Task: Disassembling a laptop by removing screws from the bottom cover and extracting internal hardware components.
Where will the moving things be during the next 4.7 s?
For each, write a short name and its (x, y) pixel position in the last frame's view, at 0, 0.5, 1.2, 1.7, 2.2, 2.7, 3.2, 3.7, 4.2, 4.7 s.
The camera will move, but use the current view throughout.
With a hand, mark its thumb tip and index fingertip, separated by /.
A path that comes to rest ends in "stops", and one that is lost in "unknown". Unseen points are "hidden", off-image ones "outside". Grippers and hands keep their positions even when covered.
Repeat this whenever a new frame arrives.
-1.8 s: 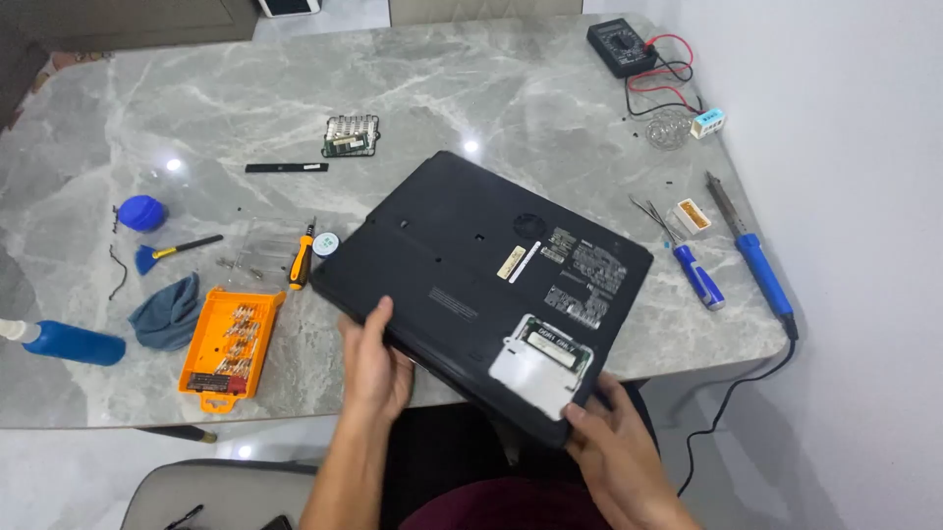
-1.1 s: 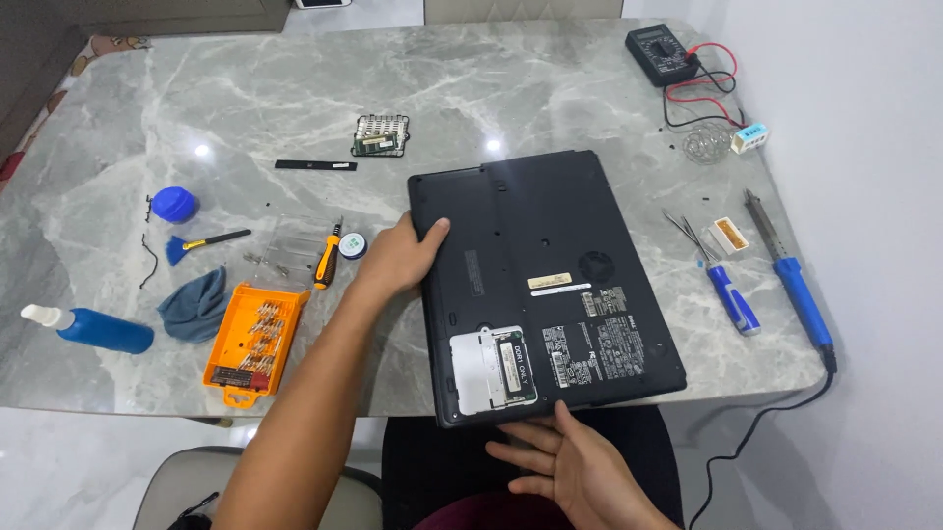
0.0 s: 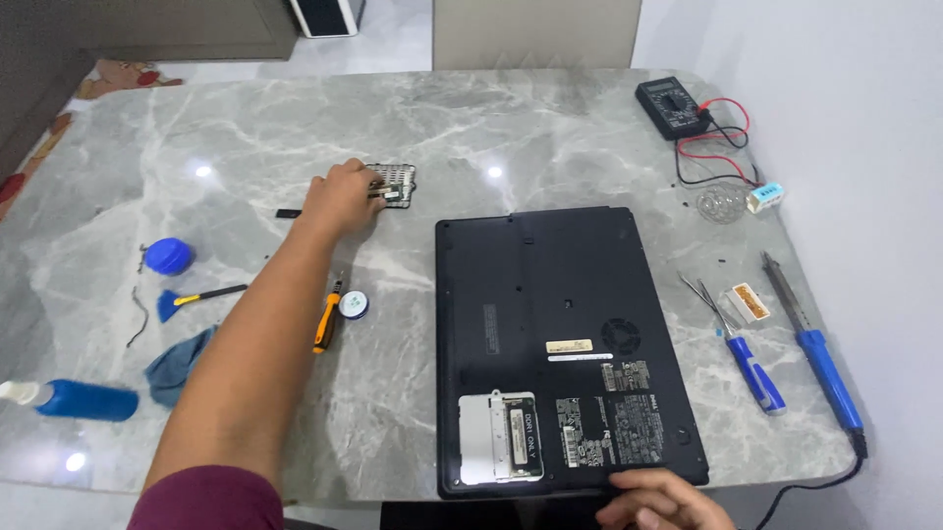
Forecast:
green RAM module: (385, 191) (388, 194) (391, 202) (539, 450) (540, 465) (522, 454) stops
left hand: (381, 202)/(378, 181) (387, 207)/(387, 189) (395, 205)/(397, 173) (534, 435)/(522, 385) (489, 445)/(493, 392) (504, 473)/(497, 396) (503, 472)/(497, 397) (502, 471)/(499, 399) (505, 472)/(503, 416) (521, 518)/(533, 446)
right hand: (639, 506)/(613, 478) (653, 504)/(630, 474) (650, 507)/(631, 474) (553, 496)/(559, 438) (551, 493)/(547, 447) (532, 490)/(527, 444) (534, 490)/(526, 449) (532, 485)/(530, 448) (536, 478)/(524, 435) (566, 462)/(563, 430)

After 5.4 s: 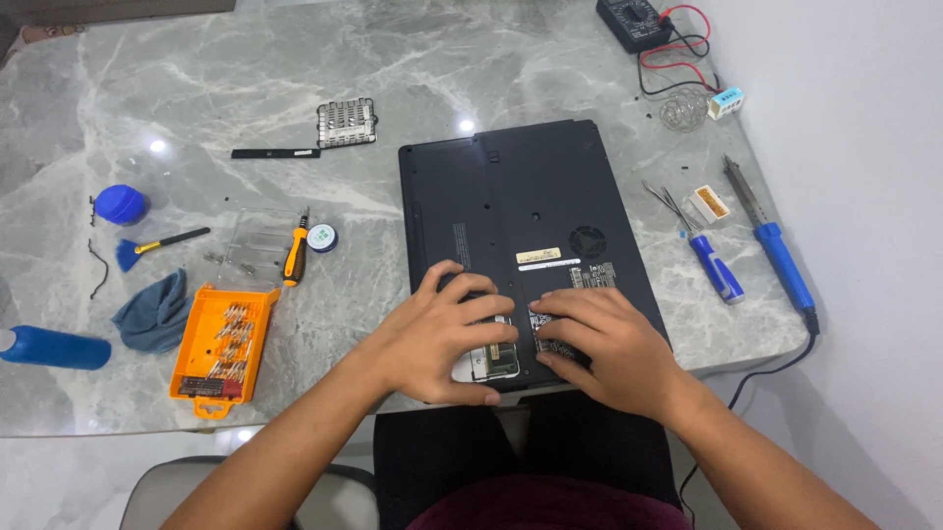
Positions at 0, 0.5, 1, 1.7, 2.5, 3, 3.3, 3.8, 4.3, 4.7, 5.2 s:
small laptop RAM cover panel: (346, 122) (346, 122) (346, 122) (346, 122) (346, 122) (346, 122) (346, 122) (345, 121) (401, 134) (491, 318) (480, 343)
left hand: (502, 406)/(510, 344) (489, 363)/(487, 290) (493, 357)/(487, 309) (493, 408)/(502, 343) (493, 407)/(501, 337) (398, 271)/(402, 233) (337, 163)/(338, 124) (347, 154)/(345, 91) (395, 171)/(387, 108) (455, 311)/(490, 291) (442, 379)/(432, 307)
right hand: (542, 354)/(537, 336) (517, 368)/(514, 324) (513, 365)/(502, 327) (541, 340)/(534, 320) (547, 337)/(549, 333) (544, 341)/(546, 337) (545, 336)/(546, 329) (546, 330)/(548, 321) (548, 329)/(547, 311) (496, 363)/(504, 278) (499, 392)/(479, 316)

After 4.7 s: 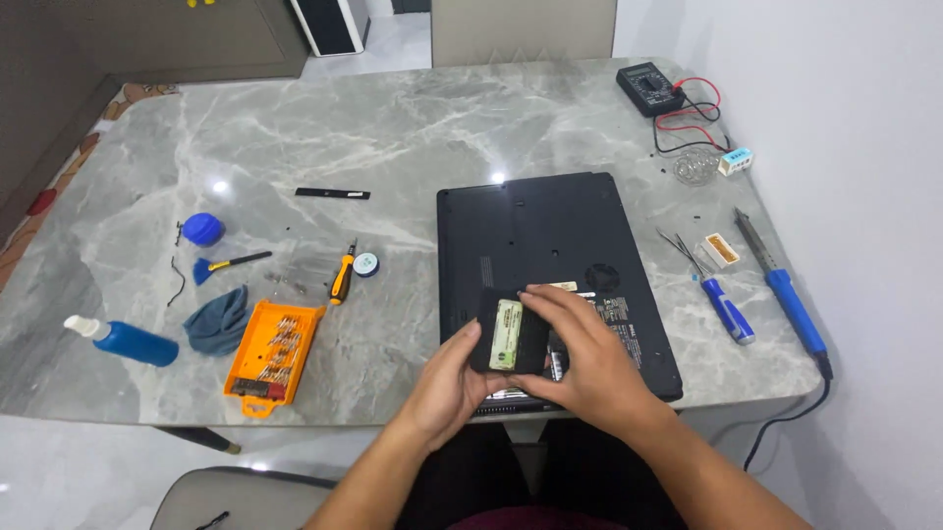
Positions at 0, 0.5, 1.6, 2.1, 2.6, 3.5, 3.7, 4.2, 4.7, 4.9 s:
small laptop RAM cover panel: (511, 334) (499, 358) (494, 356) (492, 358) (492, 357) (492, 360) stops
left hand: (480, 328)/(511, 313) (464, 390)/(459, 323) (468, 394)/(462, 319) (463, 375)/(467, 326) (458, 360)/(463, 317) (462, 364)/(472, 319) (467, 366)/(471, 322) (479, 381)/(475, 326) (484, 382)/(489, 341) (487, 394)/(494, 341)
right hand: (514, 377)/(523, 298) (516, 405)/(501, 334) (513, 371)/(501, 330) (503, 359)/(492, 328) (502, 353)/(494, 324) (507, 389)/(500, 343) (507, 392)/(498, 338) (510, 370)/(512, 326) stops

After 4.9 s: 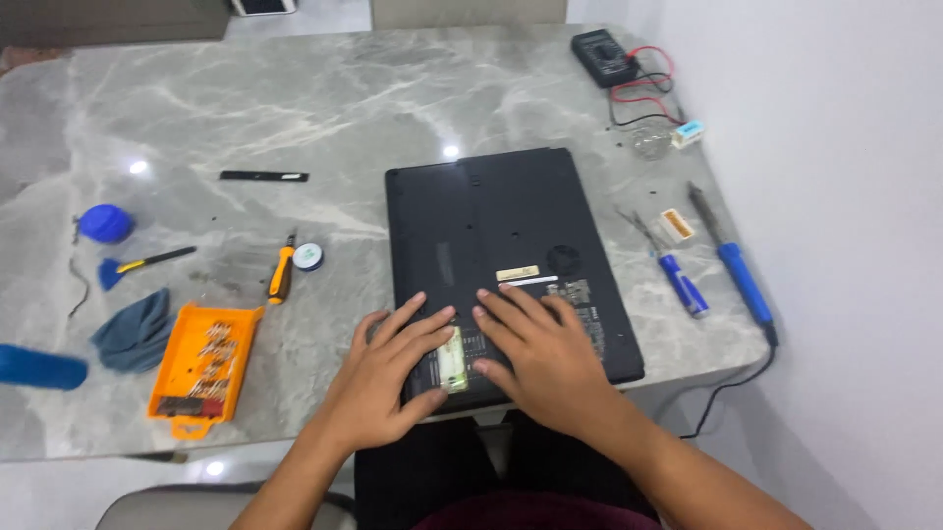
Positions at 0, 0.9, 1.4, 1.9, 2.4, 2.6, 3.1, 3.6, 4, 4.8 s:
blue-handled screwdriver: (678, 278) (707, 265) (594, 197) (455, 246) (448, 253) (443, 256) (431, 268) (430, 264) (420, 270) (414, 272)
left hand: (452, 392)/(456, 335) (452, 387)/(445, 323) (435, 372)/(438, 315) (438, 367)/(451, 324) stops
right hand: (477, 365)/(475, 313) (712, 278)/(726, 267) (609, 180)/(649, 126) (462, 248)/(465, 195) (450, 255)/(453, 206) (450, 256)/(444, 213) (438, 267)/(418, 250) (426, 288)/(429, 259) (434, 266)/(419, 246) (425, 279)/(422, 266)

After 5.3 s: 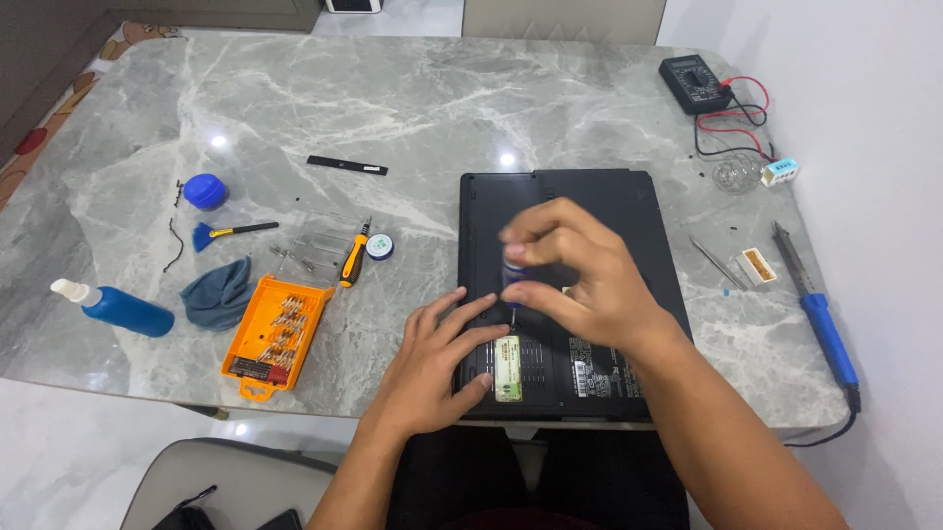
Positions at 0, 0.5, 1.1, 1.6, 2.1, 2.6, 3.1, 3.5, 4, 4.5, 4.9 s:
black laptop: (567, 291) (567, 291) (567, 291) (567, 291) (567, 291) (559, 317) (521, 366) (522, 325) (556, 281) (569, 282) (572, 270)
blue-handled screwdriver: (513, 274) (519, 274) (522, 281) (519, 286) (662, 125) (602, 183) (614, 228) (657, 257) (699, 283) (713, 282) (683, 232)
left hand: (492, 377)/(509, 331) (493, 377)/(508, 331) (493, 378)/(508, 333) (501, 386)/(502, 325) (492, 476)/(498, 469) (573, 484)/(559, 431) (498, 474)/(456, 440) (423, 356)/(390, 319) (450, 236)/(436, 247) (453, 254)/(445, 265) (456, 386)/(422, 298)
right hand: (507, 286)/(518, 269) (504, 292)/(521, 272) (513, 285)/(524, 268) (521, 282)/(512, 255) (628, 116)/(631, 144) (566, 221)/(600, 201) (581, 242)/(615, 244) (623, 257)/(650, 261) (674, 273)/(691, 279) (686, 268)/(702, 273) (658, 234)/(656, 190)

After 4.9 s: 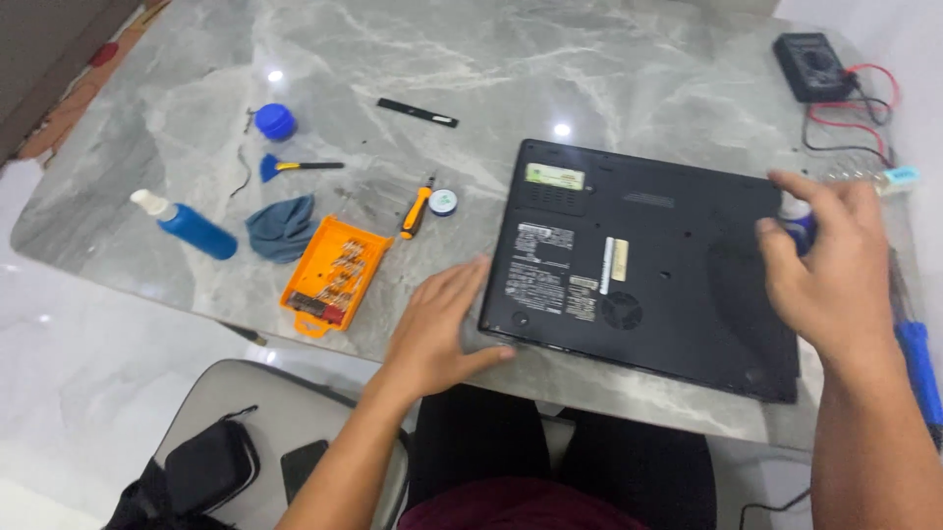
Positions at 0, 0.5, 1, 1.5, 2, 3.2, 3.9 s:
blue-handled screwdriver: (797, 228) (478, 129) (410, 93) (416, 100) (451, 103) (844, 152) (732, 362)
left hand: (515, 352)/(491, 259) (512, 336)/(507, 267) (492, 308)/(492, 263) (491, 295)/(492, 258) (438, 255)/(449, 249) (451, 224)/(445, 214) (487, 324)/(480, 318)
right hand: (765, 226)/(775, 176) (492, 116)/(493, 107) (396, 62)/(402, 55) (402, 72)/(406, 64) (472, 44)/(450, 60) outside/(895, 118) (752, 379)/(768, 353)

